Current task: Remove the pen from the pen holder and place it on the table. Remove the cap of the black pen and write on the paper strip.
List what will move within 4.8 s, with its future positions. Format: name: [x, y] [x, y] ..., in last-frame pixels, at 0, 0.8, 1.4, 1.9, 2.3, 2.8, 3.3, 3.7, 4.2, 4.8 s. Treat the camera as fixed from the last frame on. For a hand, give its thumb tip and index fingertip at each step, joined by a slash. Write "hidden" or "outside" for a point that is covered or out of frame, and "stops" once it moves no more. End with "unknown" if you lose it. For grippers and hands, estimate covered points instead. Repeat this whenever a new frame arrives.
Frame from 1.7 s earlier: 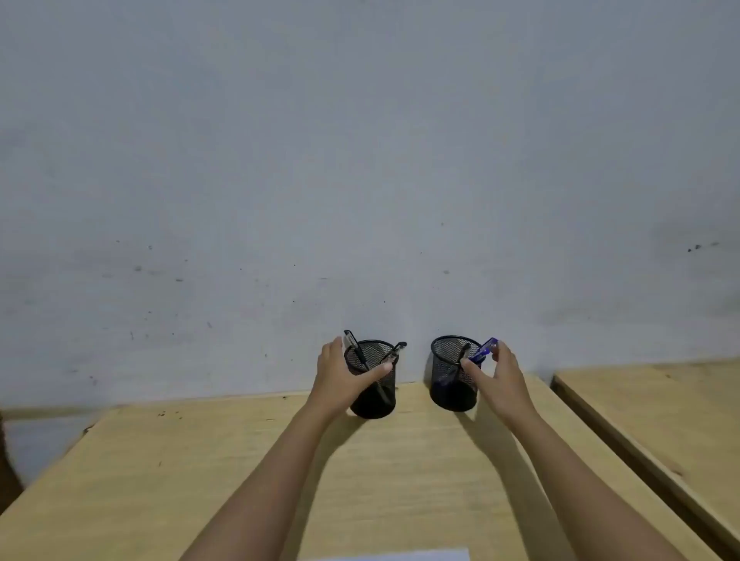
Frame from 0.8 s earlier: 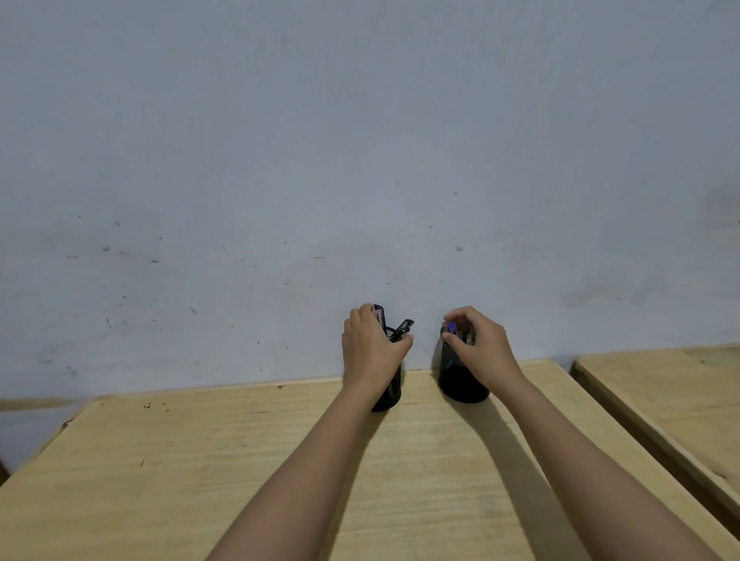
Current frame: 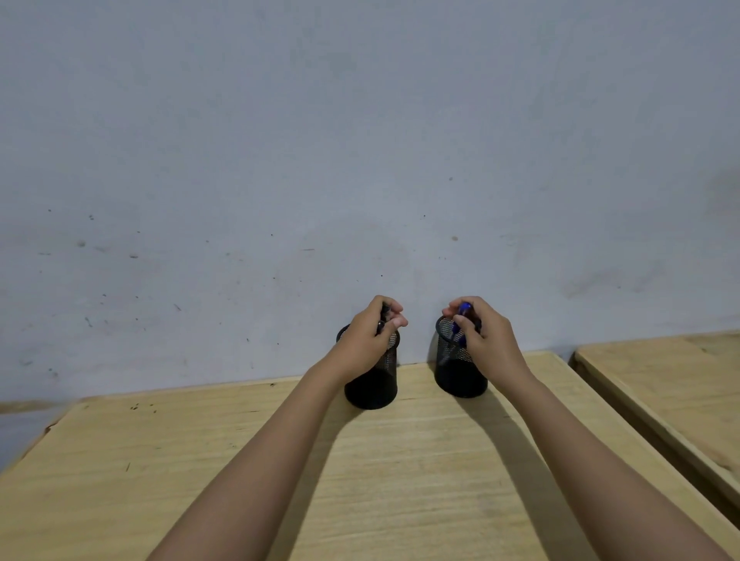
black gel pen: hidden hidden hidden hidden [350, 462] [305, 460] [357, 407] [403, 428] [394, 429] [532, 417]
black gel pen: hidden hidden hidden hidden [331, 484] outside stops
black gel pen: hidden hidden hidden hidden [321, 467] outside stops
bunch of blue and black pens: [461, 319] [475, 301] [475, 428] [466, 433] [475, 441] [477, 496] stops
pen cap with black clip: hidden hidden hidden hidden [366, 468] [331, 469] [288, 469] [329, 489] [320, 489] [235, 488]
left hand: [401, 316]/[404, 310] [410, 280]/[414, 272] [406, 396]/[408, 388] [397, 445]/[399, 430] [362, 445]/[359, 409] [216, 477]/[211, 438] [278, 449]/[284, 417] [332, 462]/[344, 482] [323, 462]/[337, 476] [238, 479]/[252, 479]
right hand: [459, 314]/[449, 307] [479, 286]/[468, 269] [470, 398]/[449, 387] [429, 435]/[424, 431] [393, 444]/[393, 404] [321, 462]/[320, 458] [337, 421]/[343, 411] [377, 432]/[384, 431] [370, 437]/[374, 431] [508, 409]/[518, 415]

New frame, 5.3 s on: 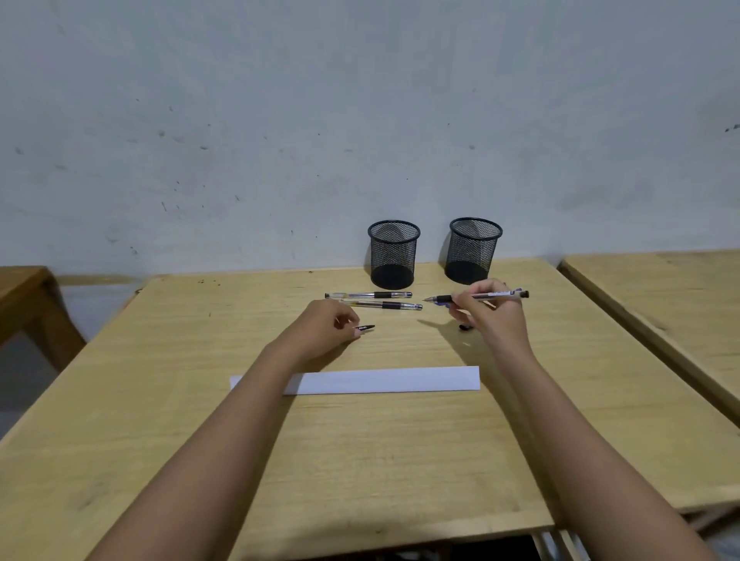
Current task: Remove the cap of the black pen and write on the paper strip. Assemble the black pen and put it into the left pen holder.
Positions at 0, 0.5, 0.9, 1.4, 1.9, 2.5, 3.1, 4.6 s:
black gel pen: [478, 296] [481, 312] [471, 345] [473, 331] [468, 332] [470, 332] [470, 333] [486, 294]
pen cap with black clip: [362, 329] [362, 351] [362, 351] [362, 351] [362, 351] [362, 351] [362, 351] [361, 338]
left hand: [361, 328]/[360, 323] [404, 382]/[417, 363] [401, 398]/[414, 371] [401, 391]/[413, 359] [401, 392]/[412, 360] [401, 392]/[413, 361] [402, 392]/[413, 361] [362, 336]/[354, 341]
right hand: [455, 293]/[465, 297] [438, 307]/[444, 305] [421, 346]/[437, 342] [425, 349]/[442, 351] [418, 351]/[434, 352] [423, 354]/[443, 354] [423, 353]/[443, 352] [450, 292]/[450, 287]

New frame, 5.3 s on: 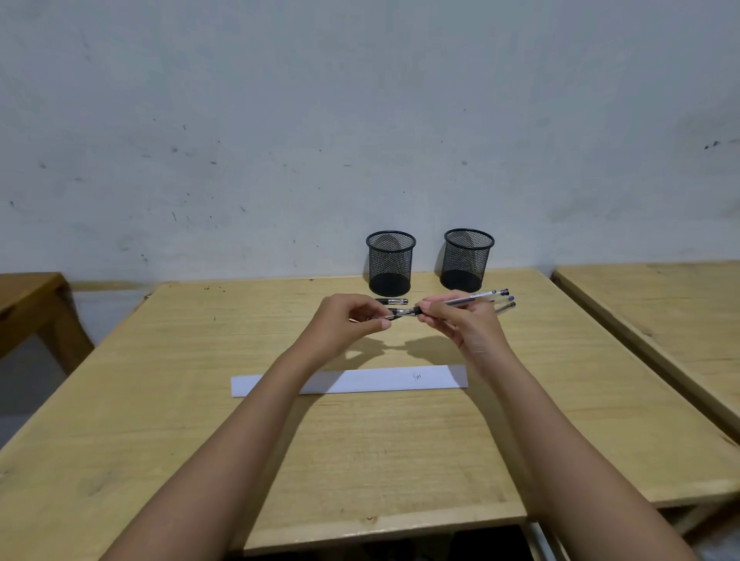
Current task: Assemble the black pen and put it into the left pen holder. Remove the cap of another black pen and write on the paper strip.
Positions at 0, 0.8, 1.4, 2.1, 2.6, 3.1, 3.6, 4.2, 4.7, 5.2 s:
black gel pen: [454, 302] [452, 297] [432, 270] [438, 209] [406, 231] [399, 251] stops
black gel pen: [376, 310] [376, 310] [376, 310] [376, 310] [376, 310] [376, 310] [365, 308] [390, 265] [503, 246] [444, 288]
pen cap with black clip: [391, 315] [399, 305] [387, 274] [464, 190] [413, 217] [407, 241] hidden hidden hidden hidden
pen cap with black clip: hidden hidden hidden hidden hidden hidden hidden [361, 294] [324, 286] [334, 319]
left hand: [390, 324]/[392, 315] [398, 311]/[400, 306] [388, 279]/[387, 272] [385, 244]/[369, 228] [400, 263]/[382, 233] [383, 264]/[361, 242] [342, 325]/[319, 314] [359, 302]/[356, 295] [320, 288]/[328, 288] [335, 321]/[336, 322]
right hand: [421, 306]/[422, 304] [414, 307]/[416, 299] [445, 269]/[445, 263] [417, 220]/[423, 214] [394, 242]/[396, 239] [412, 247]/[414, 235] [379, 307]/[373, 309] [375, 280]/[379, 272] [483, 243]/[489, 244] [422, 286]/[434, 288]

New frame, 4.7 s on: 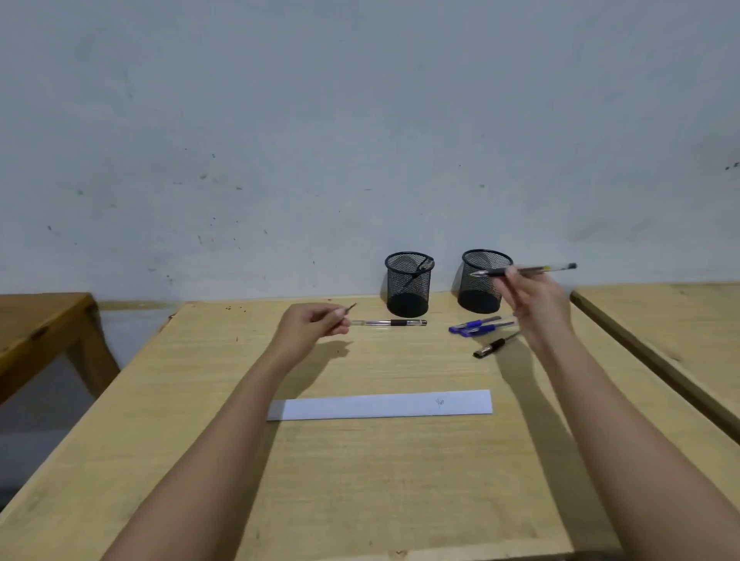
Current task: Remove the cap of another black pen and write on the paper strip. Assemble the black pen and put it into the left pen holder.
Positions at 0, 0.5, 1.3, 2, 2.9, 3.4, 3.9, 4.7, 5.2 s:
black gel pen: [524, 271] [465, 312] [500, 360] [493, 363] [494, 360] [490, 359] [496, 358] [473, 318] [448, 308]
pen cap with black clip: [346, 310] [354, 342] stops
left hand: [341, 311]/[349, 311] [355, 343]/[356, 344] [440, 425]/[430, 381] [438, 424]/[424, 378] [438, 423]/[424, 377] [438, 423]/[424, 377] [438, 423]/[424, 376] [431, 391]/[424, 365] [354, 342]/[351, 345]
right hand: [504, 268]/[510, 269] [442, 310]/[455, 312] [442, 366]/[457, 361] [442, 387]/[456, 387] [442, 388]/[455, 387] [443, 387]/[459, 387] [446, 384]/[461, 384] [436, 319]/[435, 309] [416, 312]/[417, 301]

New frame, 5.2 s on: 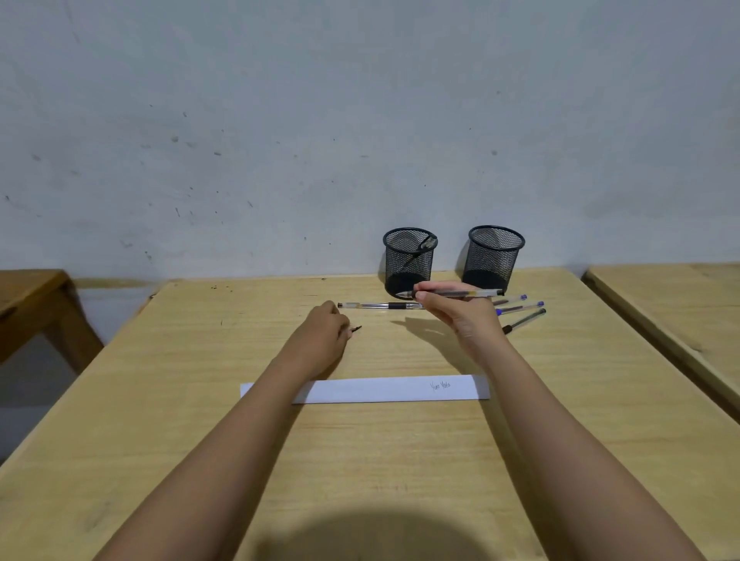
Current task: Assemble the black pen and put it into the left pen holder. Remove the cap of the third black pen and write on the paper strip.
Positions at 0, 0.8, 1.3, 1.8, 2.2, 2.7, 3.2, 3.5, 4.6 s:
black gel pen: [453, 294] [459, 292] [457, 293] [454, 299] [457, 291] [417, 267] [482, 212] [448, 231] [423, 246]
pen cap with black clip: [351, 331] [391, 301] [387, 302] [397, 306] [401, 293] [399, 239] [517, 197] [463, 219] hidden
left hand: [349, 328]/[346, 330] [385, 307]/[386, 299] [383, 309]/[381, 301] [396, 307]/[396, 301] [401, 296]/[400, 288] [405, 247]/[400, 229] [414, 263]/[399, 246] [419, 262]/[398, 236] [353, 322]/[326, 296]
right hand: [417, 298]/[418, 286] [421, 303]/[421, 290] [420, 302]/[420, 290] [414, 308]/[413, 295] [415, 297]/[418, 285] [430, 300]/[432, 283] [461, 215]/[471, 213] [434, 236]/[432, 233] [399, 303]/[391, 305]

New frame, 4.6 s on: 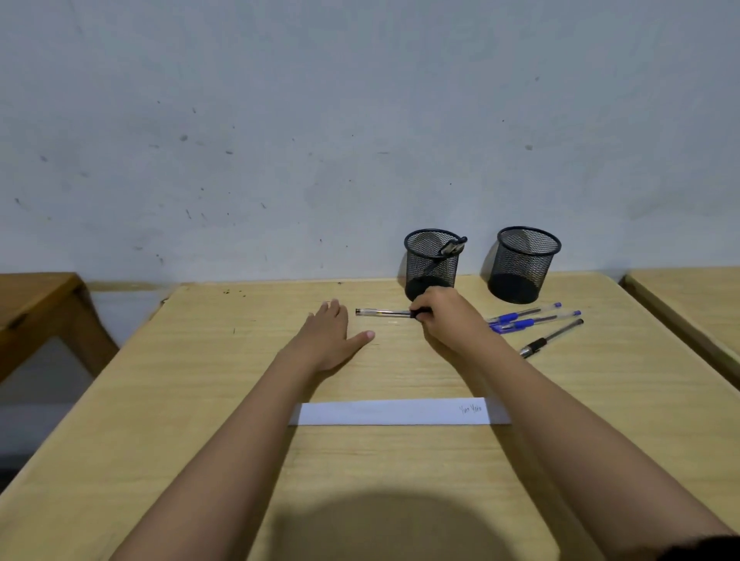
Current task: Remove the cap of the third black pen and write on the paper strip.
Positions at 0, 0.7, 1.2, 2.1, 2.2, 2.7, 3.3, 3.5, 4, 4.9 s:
black gel pen: [395, 313] [487, 280] [571, 276] [544, 336] [552, 351] [542, 391] [553, 391] [553, 387] [547, 382] [550, 382]
pen cap with black clip: hidden [430, 291] [360, 287] [400, 345] [404, 351] stops
left hand: [372, 331]/[342, 302] [426, 294]/[424, 281] [356, 280]/[361, 281] [446, 358]/[446, 337] [459, 400]/[459, 364] [457, 422]/[451, 375] stops
right hand: [421, 311]/[412, 312] [447, 291]/[458, 284] [532, 271]/[543, 270] [491, 330]/[496, 323] [493, 340]/[501, 337] [480, 388]/[492, 383] [489, 394]/[502, 402] [489, 393]/[501, 400] [489, 387]/[494, 391] [494, 392]/[508, 399]

